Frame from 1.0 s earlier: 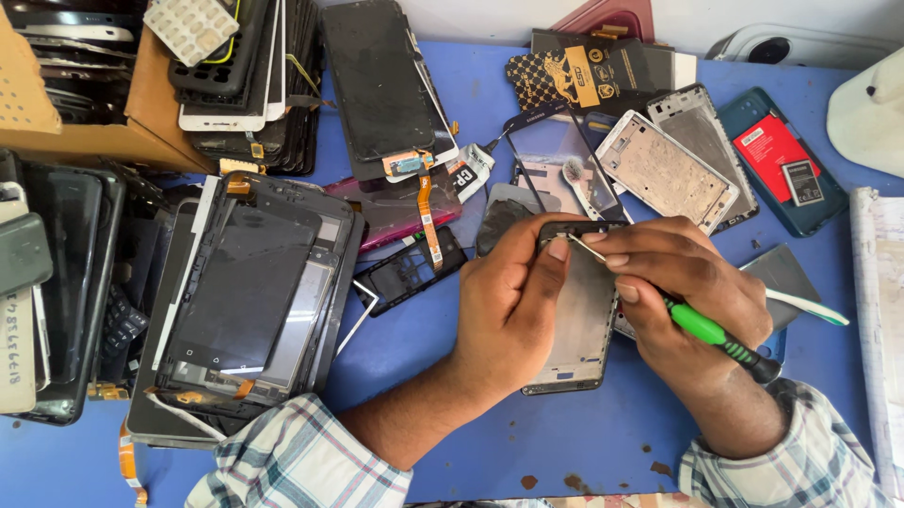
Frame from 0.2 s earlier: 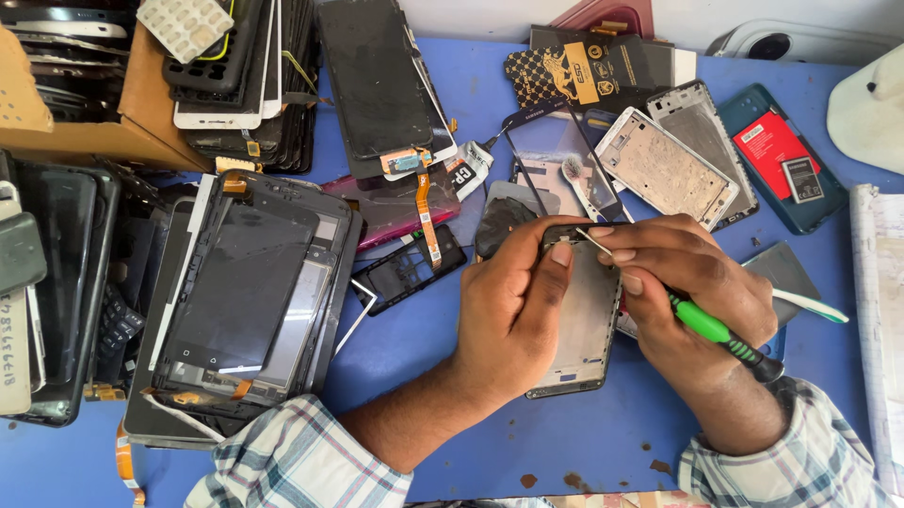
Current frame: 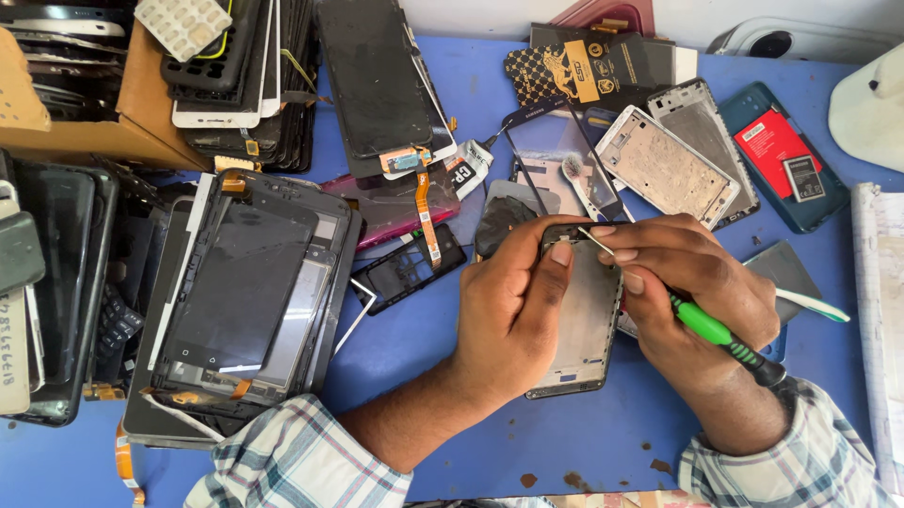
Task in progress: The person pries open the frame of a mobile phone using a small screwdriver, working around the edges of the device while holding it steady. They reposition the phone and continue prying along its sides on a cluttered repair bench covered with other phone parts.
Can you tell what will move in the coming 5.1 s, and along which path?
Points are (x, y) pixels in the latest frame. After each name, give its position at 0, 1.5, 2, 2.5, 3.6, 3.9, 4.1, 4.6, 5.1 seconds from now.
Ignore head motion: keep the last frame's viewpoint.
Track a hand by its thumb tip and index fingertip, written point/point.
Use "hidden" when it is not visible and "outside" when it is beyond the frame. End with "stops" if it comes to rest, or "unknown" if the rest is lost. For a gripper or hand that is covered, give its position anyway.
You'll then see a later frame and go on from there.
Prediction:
black-edged phone frame with metal plate: (575, 310) (580, 302) (580, 301) (582, 302) (584, 301) (583, 300) (585, 300) (581, 302) (573, 289)
green and black screwdriver: (686, 312) (698, 312) (693, 311) (695, 311) (698, 313) (693, 313) (694, 314) (703, 310) (728, 305)
left hand: (563, 244)/(579, 223) (568, 241)/(585, 220) (567, 242)/(586, 223) (570, 245)/(588, 223) (573, 249)/(589, 221) (572, 249)/(587, 221) (573, 248)/(587, 221) (572, 246)/(586, 220) (560, 229)/(570, 206)
right hand: (625, 250)/(632, 252) (644, 263)/(648, 254) (622, 256)/(633, 256) (625, 262)/(637, 255) (629, 273)/(641, 261) (616, 276)/(629, 262) (619, 270)/(632, 260) (642, 257)/(646, 254) (680, 280)/(672, 244)

